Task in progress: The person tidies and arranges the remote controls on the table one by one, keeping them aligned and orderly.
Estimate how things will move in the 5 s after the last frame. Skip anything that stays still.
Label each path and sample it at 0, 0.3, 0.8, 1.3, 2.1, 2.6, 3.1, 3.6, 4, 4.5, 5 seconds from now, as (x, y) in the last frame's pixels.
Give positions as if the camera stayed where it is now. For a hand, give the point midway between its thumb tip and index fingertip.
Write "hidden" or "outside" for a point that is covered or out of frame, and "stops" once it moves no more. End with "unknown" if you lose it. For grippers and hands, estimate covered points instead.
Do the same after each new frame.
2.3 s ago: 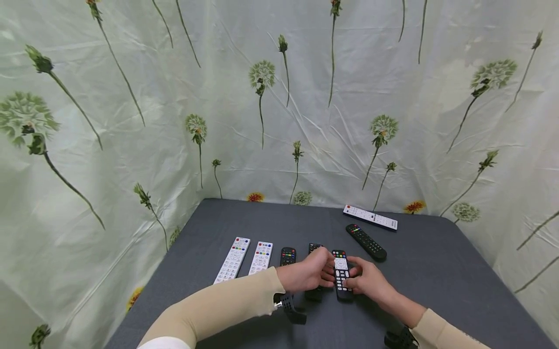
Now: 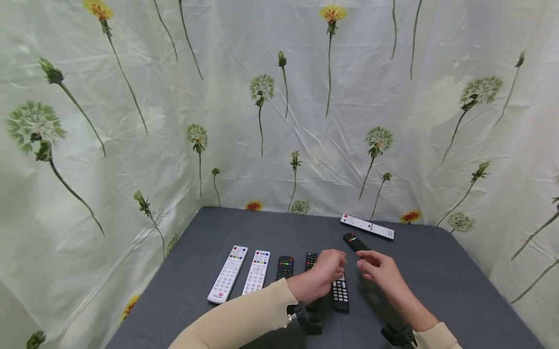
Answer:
rounded black remote: (362, 250) (362, 250) (365, 251) (365, 253) (365, 249) (363, 256) (360, 266) (364, 277) (364, 282) stops
left hand: (345, 262) (351, 254) (356, 246) (358, 253) (362, 255) (354, 259) (352, 264) (357, 270) (355, 272) (352, 271) (356, 274)
right hand: (357, 260) (366, 248) (373, 242) (374, 252) (372, 252) (369, 259) (365, 268) (369, 278) (370, 284) (370, 288) (371, 289)

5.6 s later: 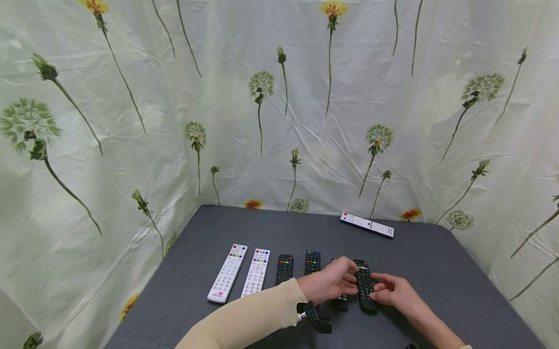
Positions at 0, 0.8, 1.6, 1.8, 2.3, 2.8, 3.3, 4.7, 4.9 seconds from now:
slim white remote with black sides: (367, 225) (367, 225) (368, 224) (366, 224) (364, 229) (357, 232) (357, 230) (382, 244) (386, 249)
left hand: (355, 272) (358, 247) (355, 233) (355, 232) (354, 232) (357, 233) (353, 233) (377, 246) (381, 251)
right hand: (371, 288) (381, 253) (382, 227) (383, 230) (376, 237) (363, 239) (361, 238) (384, 250) (388, 256)

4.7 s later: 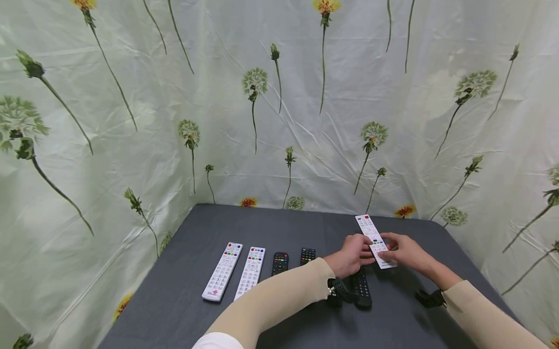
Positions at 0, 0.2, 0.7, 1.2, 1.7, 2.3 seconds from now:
slim white remote with black sides: (376, 241) (379, 246) (384, 263) (386, 275) stops
left hand: (371, 244) (375, 248) (380, 262) (384, 271) (386, 273) (385, 277)
right hand: (378, 247) (382, 253) (388, 270) (390, 281) stops

